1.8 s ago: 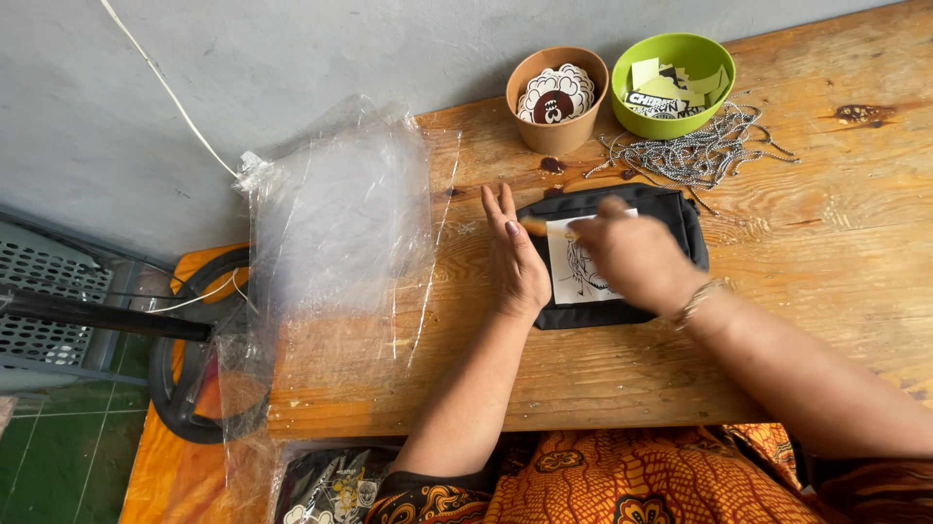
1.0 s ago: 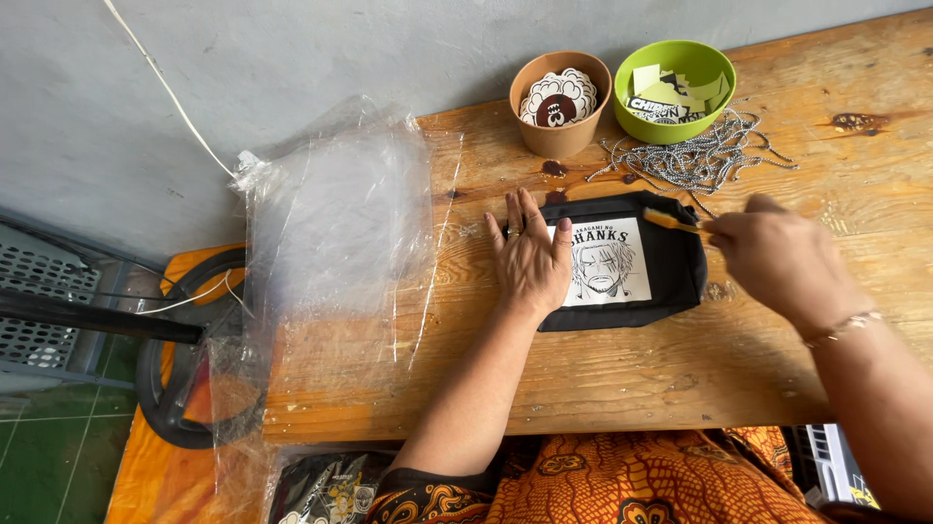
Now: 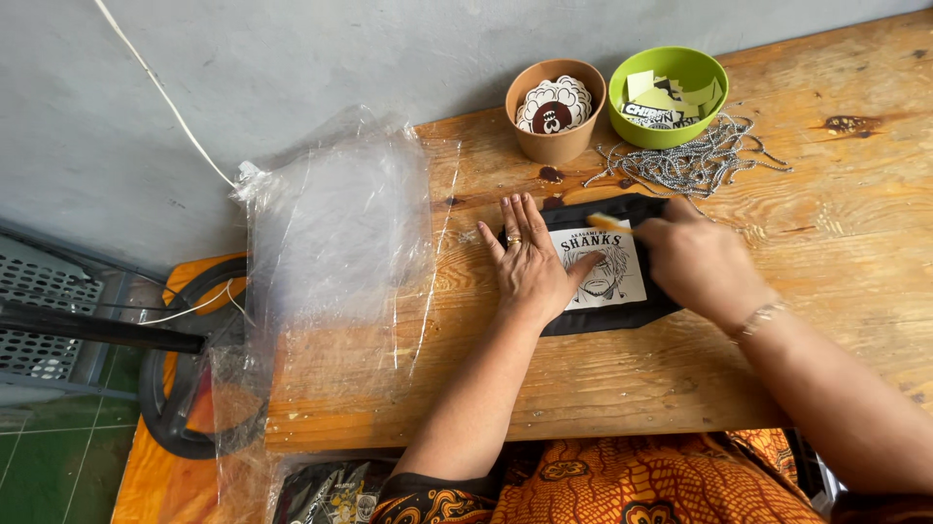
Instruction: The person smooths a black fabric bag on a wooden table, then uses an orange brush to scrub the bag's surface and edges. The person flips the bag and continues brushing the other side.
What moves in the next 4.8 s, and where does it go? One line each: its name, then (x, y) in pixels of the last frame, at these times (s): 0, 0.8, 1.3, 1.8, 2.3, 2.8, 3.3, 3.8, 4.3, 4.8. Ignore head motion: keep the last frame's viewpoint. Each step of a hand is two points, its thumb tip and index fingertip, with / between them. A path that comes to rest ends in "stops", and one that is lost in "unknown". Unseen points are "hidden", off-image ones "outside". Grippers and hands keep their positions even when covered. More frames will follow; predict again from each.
orange toothbrush: (633, 230) (666, 250) (586, 310) (599, 304) (594, 294) (648, 289) (673, 273) (683, 290) (702, 207) (696, 284)
left hand: (599, 257)/(527, 195) (560, 223)/(550, 192) (534, 224)/(513, 188) (568, 226)/(564, 210) (576, 227)/(567, 208) (587, 234)/(565, 208) (610, 258)/(594, 209) (607, 272)/(600, 224) (614, 276)/(606, 226) (633, 305)/(600, 223)
right hand: (655, 248)/(647, 247) (686, 259)/(669, 248) (605, 316)/(594, 317) (616, 295)/(612, 301) (615, 282)/(606, 292) (672, 280)/(658, 289) (703, 275)/(686, 272) (709, 287)/(698, 286) (729, 213)/(713, 201) (732, 277)/(717, 275)

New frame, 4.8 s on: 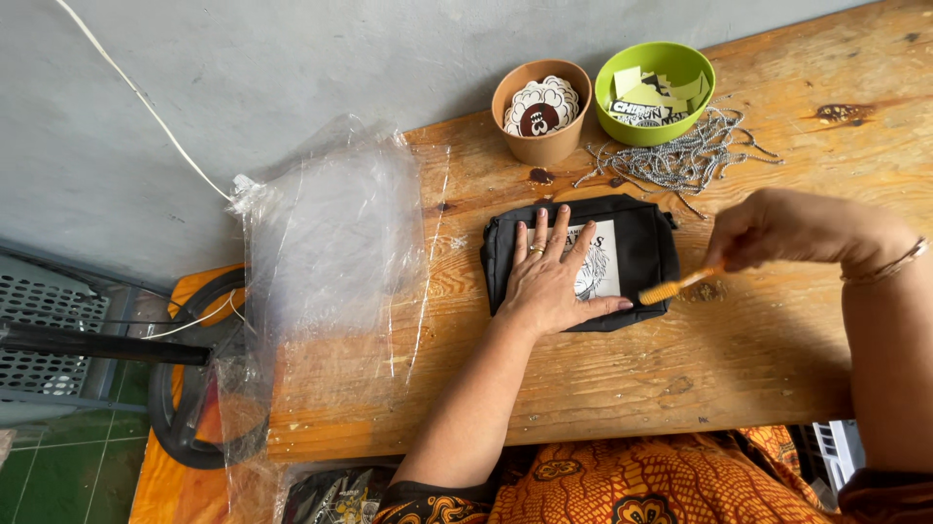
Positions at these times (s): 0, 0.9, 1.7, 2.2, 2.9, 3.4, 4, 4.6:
orange toothbrush: (691, 279) (674, 217) (653, 244) (663, 182) (626, 295) (569, 255) (607, 199) (669, 211)
left hand: (626, 303)/(591, 222) (620, 304)/(559, 206) (619, 305)/(559, 205) (619, 282)/(566, 197) (556, 229)/(547, 207) (530, 225)/(520, 183) (543, 236)/(514, 180) (589, 255)/(538, 204)
right hand: (727, 271)/(711, 270) (699, 218)/(688, 215) (672, 242)/(654, 245) (696, 187)/(677, 175) (650, 283)/(644, 288) (571, 265)/(563, 268) (636, 209)/(605, 199) (695, 206)/(680, 205)

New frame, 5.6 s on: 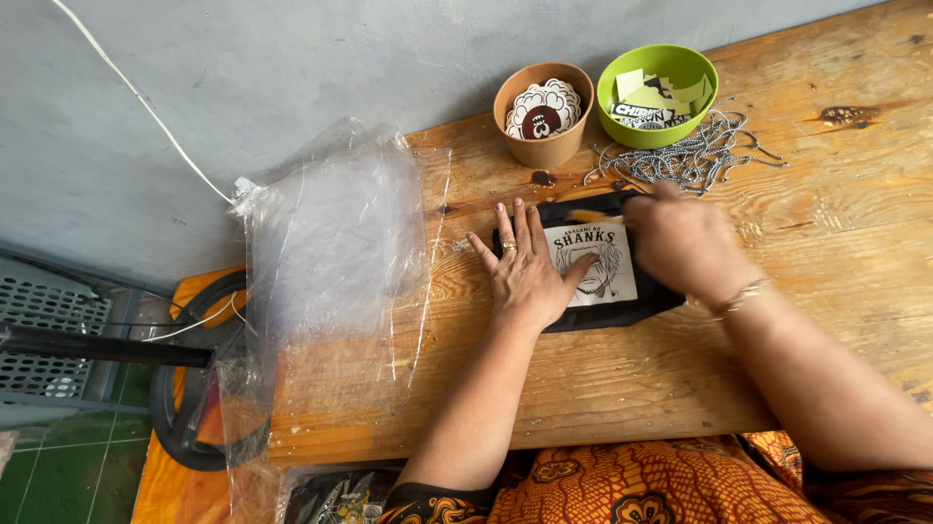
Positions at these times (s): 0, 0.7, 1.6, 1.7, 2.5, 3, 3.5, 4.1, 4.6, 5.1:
orange toothbrush: (620, 220) (643, 219) (654, 224) (618, 246) (598, 277) (595, 268) (628, 260) (642, 212) (592, 292) (595, 285)
left hand: (593, 253)/(532, 210) (593, 252)/(528, 211) (575, 236)/(538, 207) (573, 236)/(538, 207) (563, 230)/(534, 212) (558, 234)/(540, 210) (538, 234)/(529, 201) (535, 233)/(527, 198) (522, 229)/(514, 193) (539, 230)/(543, 209)
right hand: (646, 221)/(633, 228) (670, 225)/(645, 221) (672, 224)/(658, 220) (624, 245)/(612, 244) (604, 274)/(594, 275) (598, 268)/(585, 270) (648, 256)/(638, 257) (662, 217)/(660, 213) (610, 291)/(598, 291) (601, 287)/(590, 287)

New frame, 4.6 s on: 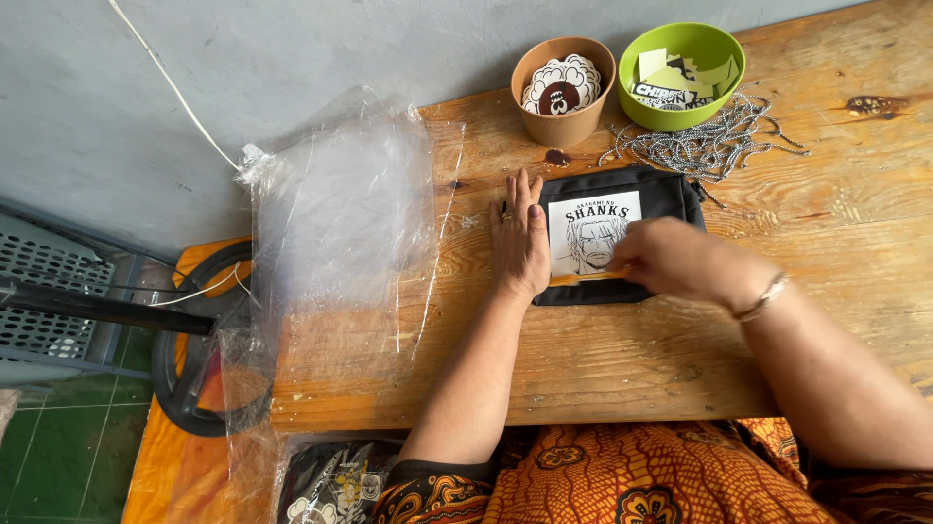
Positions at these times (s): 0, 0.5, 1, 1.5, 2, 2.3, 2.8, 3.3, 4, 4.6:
orange toothbrush: (602, 275) (605, 268) (608, 241) (710, 182) (740, 168) (671, 188) (642, 194) (678, 184) (599, 196) (617, 195)
left hand: (535, 207)/(528, 171) (553, 209)/(557, 189) (547, 209)/(551, 180) (599, 237)/(566, 189) (607, 246)/(562, 189) (609, 242)/(559, 190) (624, 243)/(568, 202) (623, 247)/(598, 215) (517, 211)/(522, 166) (544, 215)/(517, 173)
right hand: (621, 274)/(608, 274) (611, 271)/(600, 270) (619, 244)/(598, 242) (752, 189)/(732, 176) (769, 174)/(750, 167) (694, 192)/(685, 187) (670, 202)/(659, 199) (719, 189)/(692, 178) (622, 207)/(614, 199) (649, 204)/(632, 200)

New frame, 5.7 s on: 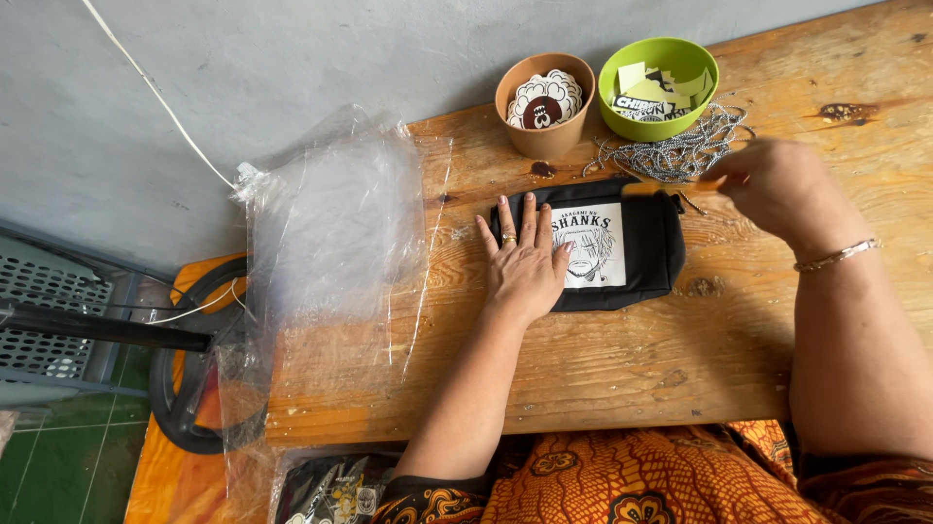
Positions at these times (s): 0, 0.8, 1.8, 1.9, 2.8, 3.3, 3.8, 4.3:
orange toothbrush: (685, 186) (581, 211) (684, 168) (652, 190) (629, 222) (588, 240) (686, 225) (654, 255)
left hand: (570, 242)/(545, 203) (576, 252)/(533, 195) (582, 248)/(521, 192) (581, 248)/(520, 193) (583, 248)/(520, 193) (574, 231)/(532, 192) (571, 239)/(546, 200) (576, 249)/(547, 201)
right hand: (728, 184)/(703, 178) (612, 217)/(591, 225) (724, 183)/(702, 163) (673, 207)/(638, 184) (657, 222)/(636, 218) (605, 243)/(592, 240) (727, 219)/(711, 218) (696, 246)/(675, 245)

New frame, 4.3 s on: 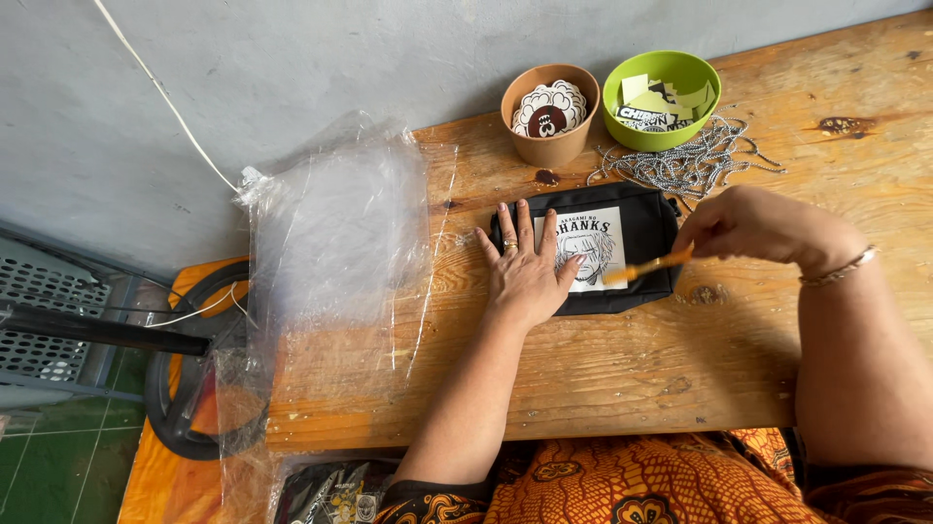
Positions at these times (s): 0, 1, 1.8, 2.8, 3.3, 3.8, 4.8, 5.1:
black fabric bag with white printed patch: (586, 249) (588, 250) (592, 252) (598, 257) (595, 263) (591, 239) (610, 283) (607, 278)
orange toothbrush: (656, 263) (688, 174) (619, 218) (668, 192) (658, 171) (711, 132) (603, 193) (605, 193)
left hand: (580, 256)/(551, 209) (580, 257)/(551, 209) (592, 253)/(547, 204) (593, 240)/(556, 206) (635, 239)/(606, 168) (521, 227)/(519, 193) (522, 219)/(522, 209) (535, 231)/(527, 226)
right hand: (698, 255)/(677, 254) (725, 177)/(709, 168) (629, 218)/(611, 220) (657, 223)/(685, 218) (649, 218)/(618, 177) (694, 168)/(694, 170) (610, 230)/(622, 200) (614, 224)/(627, 208)

